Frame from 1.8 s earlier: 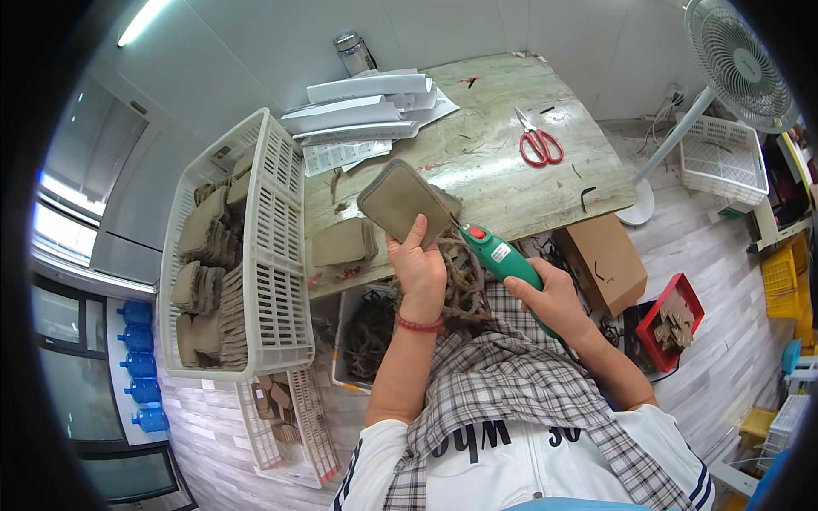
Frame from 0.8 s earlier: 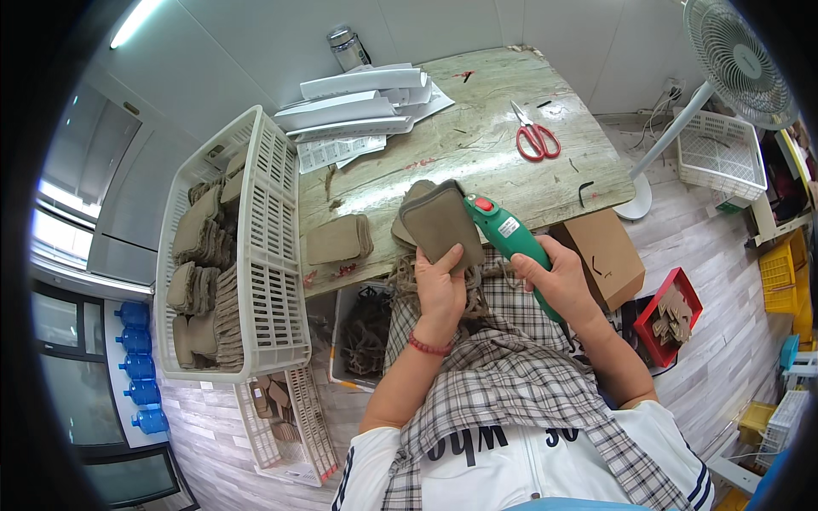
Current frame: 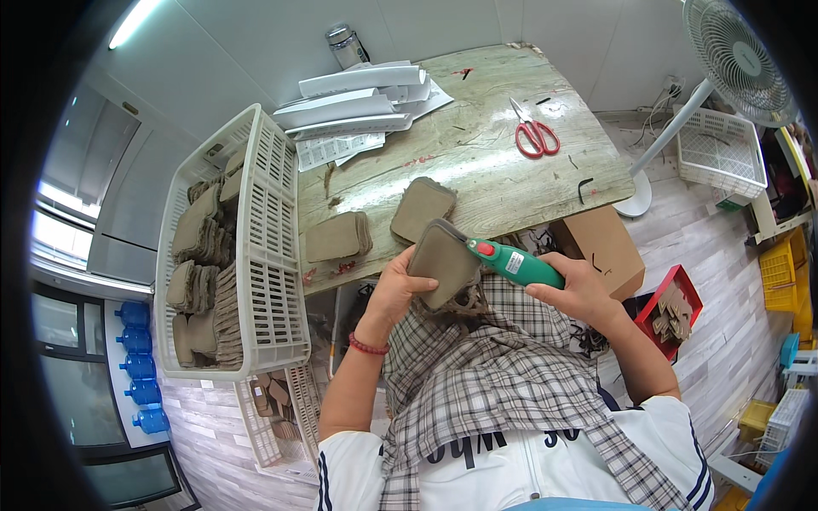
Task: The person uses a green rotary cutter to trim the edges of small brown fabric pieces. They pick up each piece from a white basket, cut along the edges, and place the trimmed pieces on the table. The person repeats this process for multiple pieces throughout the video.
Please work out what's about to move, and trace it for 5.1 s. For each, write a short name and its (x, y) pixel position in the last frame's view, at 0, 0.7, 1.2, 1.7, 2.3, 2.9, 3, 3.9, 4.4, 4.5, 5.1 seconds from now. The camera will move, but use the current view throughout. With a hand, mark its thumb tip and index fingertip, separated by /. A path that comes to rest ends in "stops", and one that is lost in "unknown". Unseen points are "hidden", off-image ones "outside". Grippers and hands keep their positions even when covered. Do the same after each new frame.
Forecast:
green electric cutter: (518, 266) (514, 276) (501, 284) (489, 285) (495, 273) (512, 266) (512, 265) (499, 247) (508, 231) (510, 230) (532, 246)
brown fabric piece: (444, 262) (421, 280) (417, 286) (433, 301) (327, 238) stops
brown fabric piece: (423, 208) (423, 208) (423, 208) (423, 208) (423, 208) (431, 204) (425, 207) (398, 190) (432, 204) (439, 208) (442, 230)
left hand: (437, 283)/(437, 244) (413, 278)/(410, 261) (413, 276)/(413, 264) (431, 291)/(436, 277) (314, 232)/(303, 221) (423, 228)/(397, 210) (417, 226)/(395, 213) (416, 207)/(400, 195) (447, 222)/(430, 206) (453, 226)/(436, 210) (438, 246)/(428, 226)
right hand: (529, 291)/(536, 269) (529, 298)/(530, 284) (519, 308)/(521, 286) (506, 308)/(508, 286) (509, 296)/(510, 286) (522, 289)/(528, 286) (520, 288)/(526, 284) (504, 271)/(511, 264) (510, 258)/(516, 252) (513, 254)/(518, 248) (540, 270)/(542, 261)

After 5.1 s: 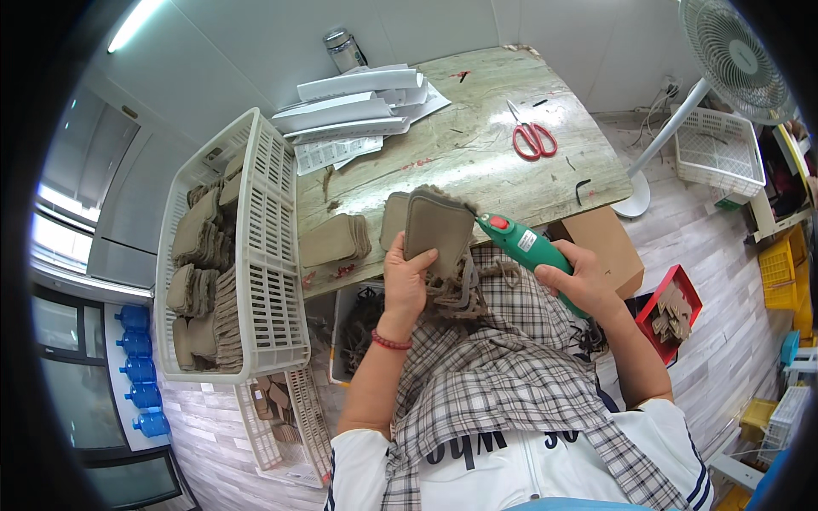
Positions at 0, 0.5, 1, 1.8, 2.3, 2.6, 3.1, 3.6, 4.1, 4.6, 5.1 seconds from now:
green electric cutter: (529, 248) (517, 261) (510, 263) (500, 286) (483, 284) (470, 276) (506, 265) (508, 263) (499, 253) (504, 248) (510, 235)
brown fabric piece: (438, 233) (437, 251) (440, 275) (419, 286) (430, 304) (407, 295) (364, 266) (327, 239) stops
brown fabric piece: (397, 221) (397, 221) (397, 221) (397, 221) (397, 221) (397, 221) (397, 221) (418, 211) (405, 200) (421, 202) (450, 219)
left hand: (436, 249)/(425, 229) (431, 269)/(426, 243) (429, 286)/(431, 262) (413, 273)/(414, 264) (427, 290)/(429, 281) (392, 279)/(395, 267) (365, 228)/(340, 207) (414, 229)/(393, 223) (417, 211)/(396, 198) (438, 218)/(415, 204) (463, 237)/(447, 220)
right hand: (537, 272)/(539, 263) (527, 288)/(535, 267) (524, 287)/(527, 274) (516, 308)/(519, 286) (500, 307)/(502, 284) (487, 298)/(490, 281) (515, 286)/(520, 280) (517, 284)/(524, 282) (506, 277)/(515, 269) (509, 271)/(516, 263) (514, 258)/(520, 253)

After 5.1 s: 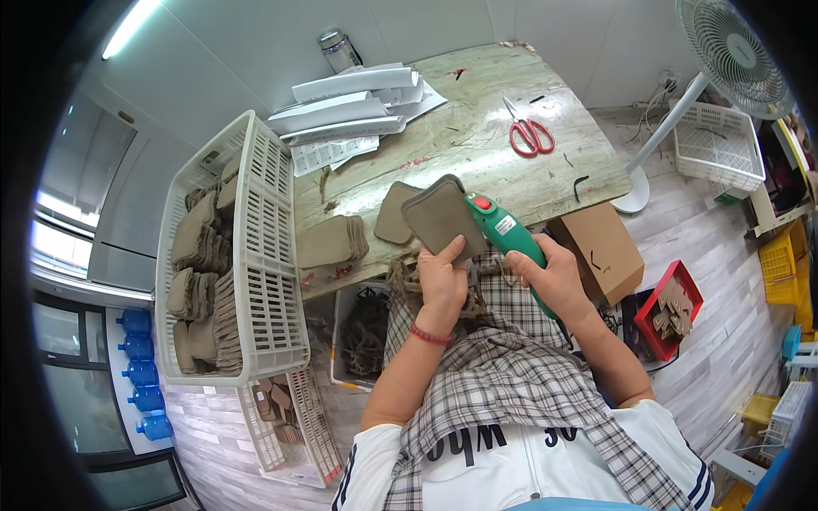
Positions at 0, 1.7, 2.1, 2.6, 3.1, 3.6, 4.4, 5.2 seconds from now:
green electric cutter: (507, 234) (510, 271) (502, 276) (488, 279) (503, 274) (495, 283) stops
brown fabric piece: (444, 220) (416, 275) (412, 277) (433, 297) (414, 282) (425, 290) (417, 287) (412, 286)
left hand: (460, 236)/(444, 219) (408, 270)/(404, 254) (407, 264)/(406, 253) (433, 286)/(436, 273) (409, 267)/(410, 258) (423, 272)/(425, 266) (414, 269)/(415, 263) (410, 268)/(411, 263)
right hand: (511, 257)/(517, 251) (525, 293)/(527, 282) (519, 298)/(521, 281) (506, 303)/(507, 279) (518, 297)/(521, 276) (511, 307)/(514, 282) (517, 304)/(519, 276) (516, 301)/(517, 272)

